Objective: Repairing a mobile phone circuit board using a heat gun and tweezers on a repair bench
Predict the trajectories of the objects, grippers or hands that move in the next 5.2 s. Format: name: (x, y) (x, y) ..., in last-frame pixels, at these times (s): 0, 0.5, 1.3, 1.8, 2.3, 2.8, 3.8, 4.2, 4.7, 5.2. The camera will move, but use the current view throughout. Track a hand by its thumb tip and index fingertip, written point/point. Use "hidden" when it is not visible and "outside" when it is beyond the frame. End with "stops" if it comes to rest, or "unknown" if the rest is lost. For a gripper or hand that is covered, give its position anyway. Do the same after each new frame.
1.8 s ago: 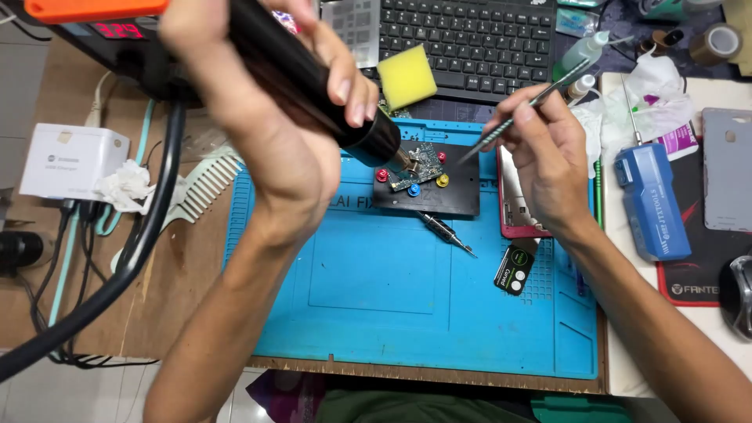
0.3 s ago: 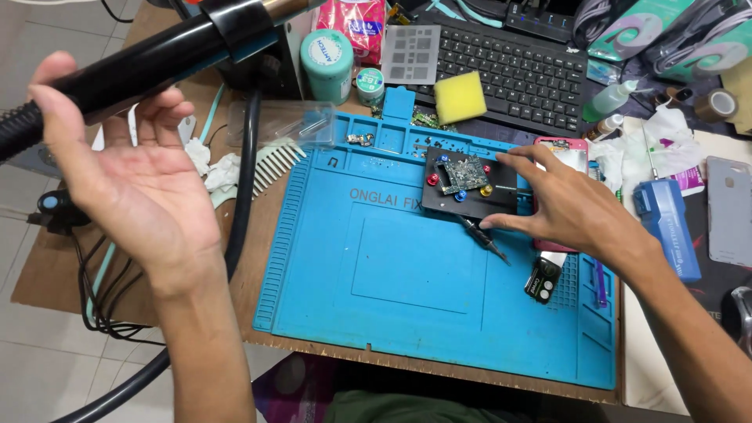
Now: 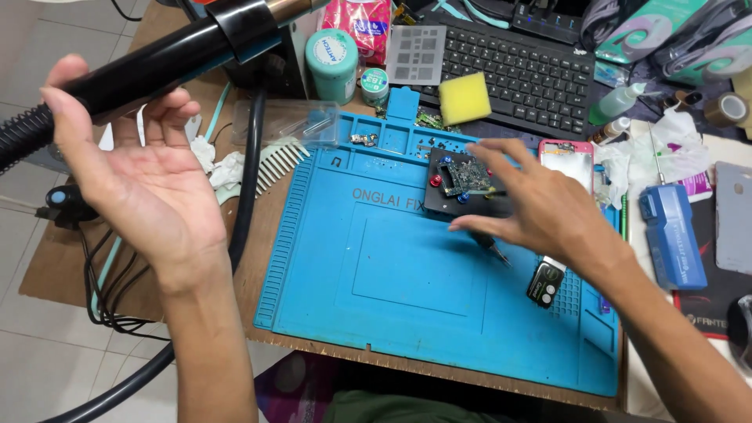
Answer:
black heat gun with hose: (165, 63) (39, 22) outside (168, 22) (168, 22) (168, 22) hidden hidden hidden hidden
long dark metal tweezers: (498, 194) (297, 229) (332, 243) (363, 252) (523, 240) (485, 257) (640, 212) (625, 198) (692, 211) (713, 206)
small precision screwdriver: (488, 244) (488, 244) (488, 244) (488, 244) (488, 244) (472, 236) (614, 239) stops
crumpled stained tissue wad: (615, 168) (615, 168) (615, 168) (615, 168) (615, 168) (615, 168) (615, 168) (615, 168) (630, 188) (642, 179)
left hand: (57, 105)/(81, 61) outside (117, 38)/(113, 17) (149, 71)/(192, 80) (386, 186)/(396, 186) (417, 210)/(429, 201) (459, 208)/(476, 202) (519, 181)/(537, 184) (629, 193)/(655, 157) (596, 206)/(605, 192)
right hand: (454, 232)/(470, 146) (281, 234)/(240, 232) (336, 251)/(332, 240) (365, 258)/(349, 247) (514, 247)/(510, 236) (489, 264)/(488, 242) (620, 208)/(630, 189) (612, 202)/(624, 190) (671, 197)/(684, 184) (705, 185)/(698, 166)

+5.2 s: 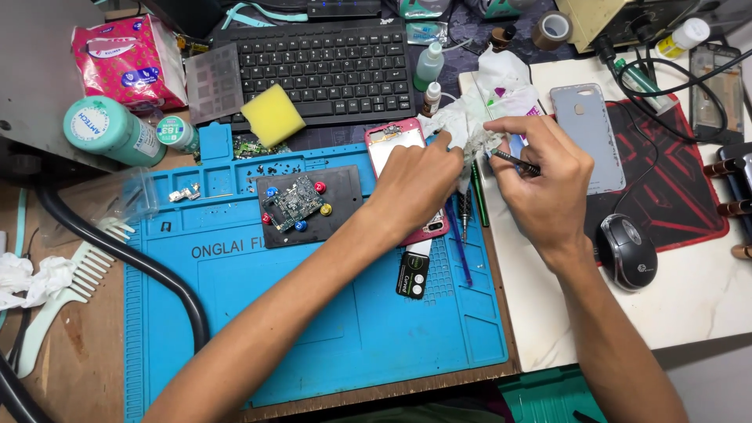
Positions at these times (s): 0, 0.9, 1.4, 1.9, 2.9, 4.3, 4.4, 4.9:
long dark metal tweezers: (515, 161) (495, 178) (499, 172) (496, 182) (469, 152) (474, 159) (472, 162) (461, 176)
crumpled stained tissue wad: (476, 139) (454, 148) (464, 142) (451, 152) (420, 157) (419, 161) (420, 163) (414, 170)
green needle-tip squeeze bottle: (429, 66) (429, 66) (430, 64) (392, 56) (355, 168) (320, 144) (318, 142) (332, 122)
left hand: (447, 179)/(452, 162) (450, 142)/(452, 146) (436, 78)/(431, 42) (405, 66)/(382, 55) (370, 180)/(363, 141) (333, 157)/(303, 143) (330, 147)/(302, 130) (343, 133)/(330, 109)
right hand: (506, 140)/(486, 126) (475, 154)/(468, 145) (485, 154)/(481, 135) (456, 166)/(450, 142) (422, 154)/(422, 133) (426, 154)/(427, 133) (425, 157)/(426, 135) (416, 168)/(415, 147)

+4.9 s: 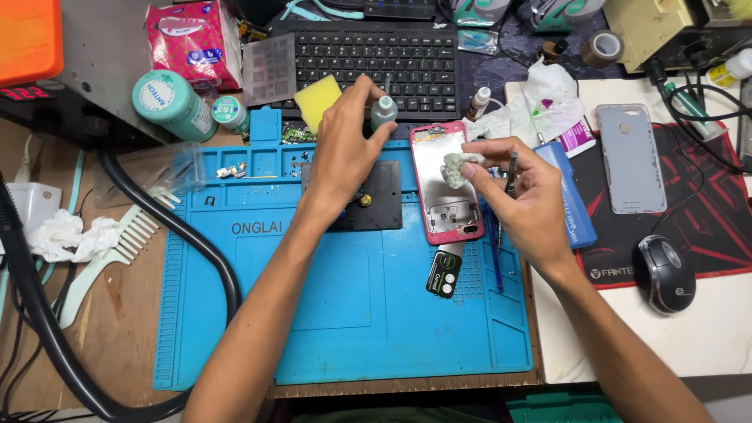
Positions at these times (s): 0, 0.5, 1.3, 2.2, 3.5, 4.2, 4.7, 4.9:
long dark metal tweezers: (511, 176) (461, 197) (329, 224) (345, 234) (334, 235) (457, 171) (397, 201) (392, 198)
crumpled stained tissue wad: (458, 168) (410, 193) (305, 193) (318, 191) (313, 190) (406, 151) (429, 137) (429, 137)
left hand: (393, 126)/(384, 100) (370, 123)/(358, 85) (321, 255)/(317, 241) (319, 256)/(311, 231) stops
right hand: (466, 165)/(466, 144) (423, 190)/(412, 174) (323, 210)/(323, 198) (349, 221)/(331, 200) (344, 219)/(327, 200) (437, 159)/(432, 146) (397, 215)/(394, 203) (392, 198)/(362, 174)

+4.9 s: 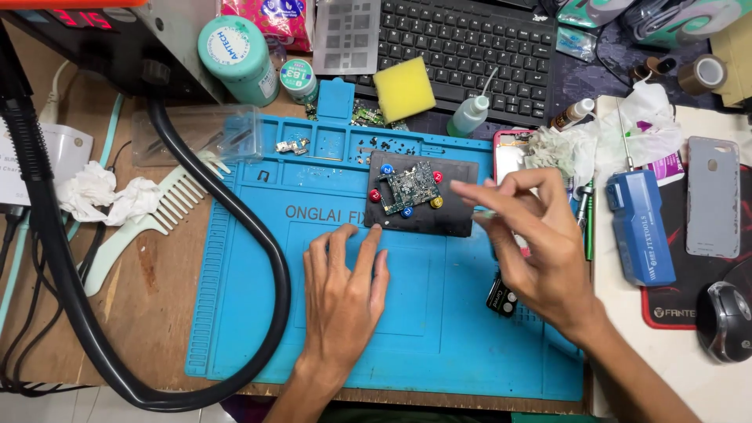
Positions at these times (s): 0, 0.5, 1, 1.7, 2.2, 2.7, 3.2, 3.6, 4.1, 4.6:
long dark metal tweezers: (491, 211) (469, 213) (459, 216) (451, 230) (481, 221) (549, 191) (528, 186) (508, 184) (449, 167) (360, 162)
left hand: (381, 254)/(377, 230) (383, 253)/(377, 230) (383, 253)/(379, 230) (383, 253)/(381, 232) (380, 263)/(389, 236) (386, 260)/(391, 244) (397, 263)/(404, 237) (399, 263)/(397, 240) (350, 267)/(341, 280) outside/(47, 98)
right hand: (485, 210)/(464, 181) (471, 215)/(474, 219) (467, 221)/(467, 226) (452, 234)/(450, 237) (474, 226)/(481, 221) (543, 187)/(541, 186) (544, 177)/(537, 174) (498, 198)/(500, 171) (434, 182)/(434, 163) (343, 180)/(346, 159)

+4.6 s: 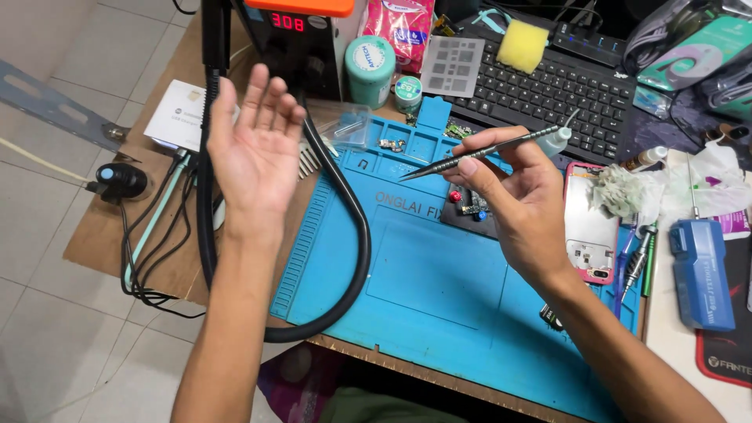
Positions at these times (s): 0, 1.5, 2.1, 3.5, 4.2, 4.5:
black heat gun with hose: (215, 33) (331, 32) (445, 69) (524, 96) (525, 104) (524, 79)
long dark metal tweezers: (482, 152) (602, 192) (610, 192) (577, 212) stops
left hand: (228, 86)/(260, 70) (250, 56)/(260, 15) (365, 75)/(395, 32) (595, 93)/(508, 122) (593, 100)/(510, 129) (590, 80)/(512, 115)
right hand: (466, 162)/(469, 148) (591, 197)/(600, 185) (597, 196)/(609, 184) (558, 214)/(570, 206) stops

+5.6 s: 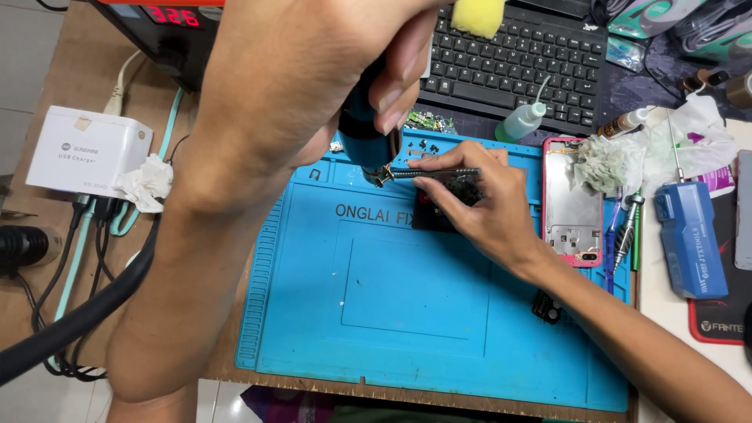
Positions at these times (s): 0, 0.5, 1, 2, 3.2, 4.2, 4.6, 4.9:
black heat gun with hose: (369, 118) (369, 112) (372, 113) (381, 117) (494, 128) stops
long dark metal tweezers: (435, 174) (428, 175) (426, 175) (499, 179) (554, 203) stops
left hand: outside/(383, 65) outside/(386, 66) outside/(387, 70) outside/(399, 61) (593, 112)/(500, 173) (591, 111)/(500, 171) (594, 112)/(502, 172) (592, 106)/(494, 166)
right hand: (413, 182)/(424, 171) (409, 179)/(412, 171) (406, 185)/(412, 175) (518, 178)/(507, 168) (539, 208)/(556, 200) stops

